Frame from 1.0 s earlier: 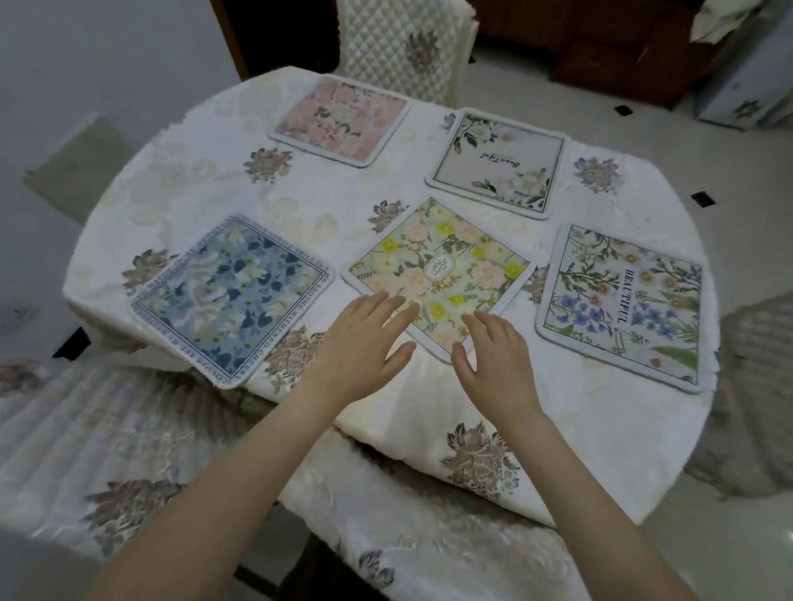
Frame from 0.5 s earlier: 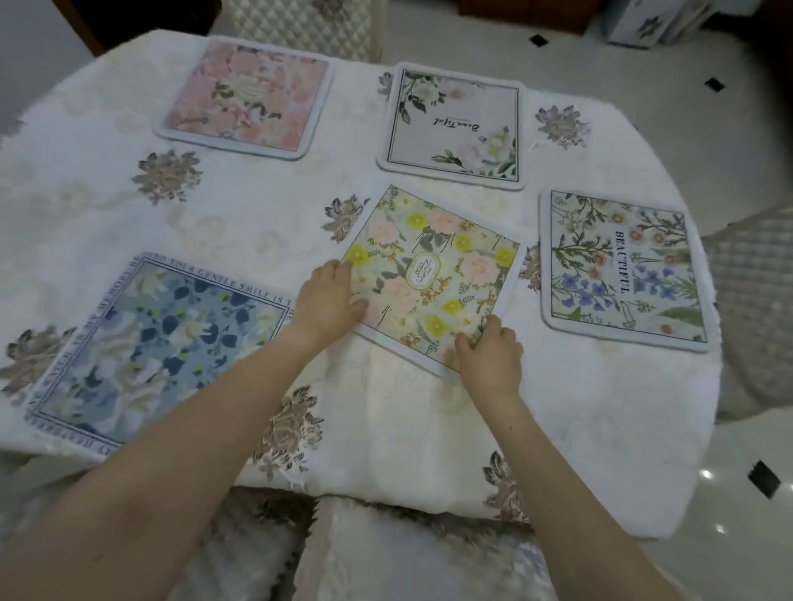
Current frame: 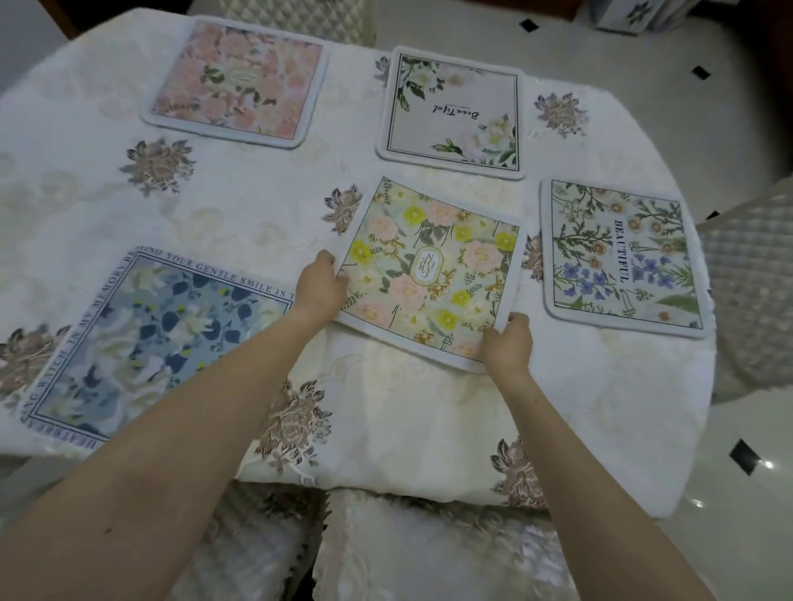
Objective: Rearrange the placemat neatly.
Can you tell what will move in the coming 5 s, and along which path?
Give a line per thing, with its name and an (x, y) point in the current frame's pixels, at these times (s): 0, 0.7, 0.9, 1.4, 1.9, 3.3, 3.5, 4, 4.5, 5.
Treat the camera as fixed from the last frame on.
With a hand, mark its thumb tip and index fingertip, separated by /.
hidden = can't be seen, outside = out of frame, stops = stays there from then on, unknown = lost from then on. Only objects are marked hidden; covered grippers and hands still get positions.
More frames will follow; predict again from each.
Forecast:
green placemat with yellow and pink flowers: (428, 268) (483, 357) (493, 371) (488, 369) (494, 376) (487, 370) stops
blue floral placemat: (155, 347) (155, 347) (155, 347) (155, 347) (155, 347) (155, 347) (155, 347) (155, 347) (171, 361) (173, 356)
left hand: (343, 275)/(332, 269) (397, 382)/(388, 381) (408, 400)/(399, 400) (410, 413)/(394, 410) (439, 395)/(424, 355) (107, 458)/(111, 399) (108, 432)/(112, 374) (81, 398)/(93, 346) (81, 380)/(64, 336) (44, 371)/(45, 363)
right hand: (495, 329)/(502, 320) (576, 405)/(580, 384) (586, 423)/(591, 402) (583, 433)/(583, 410) (575, 403)/(581, 371) (204, 460)/(216, 405) (188, 448)/(208, 397) (172, 413)/(192, 370) (187, 408)/(236, 381) (245, 383)/(261, 373)

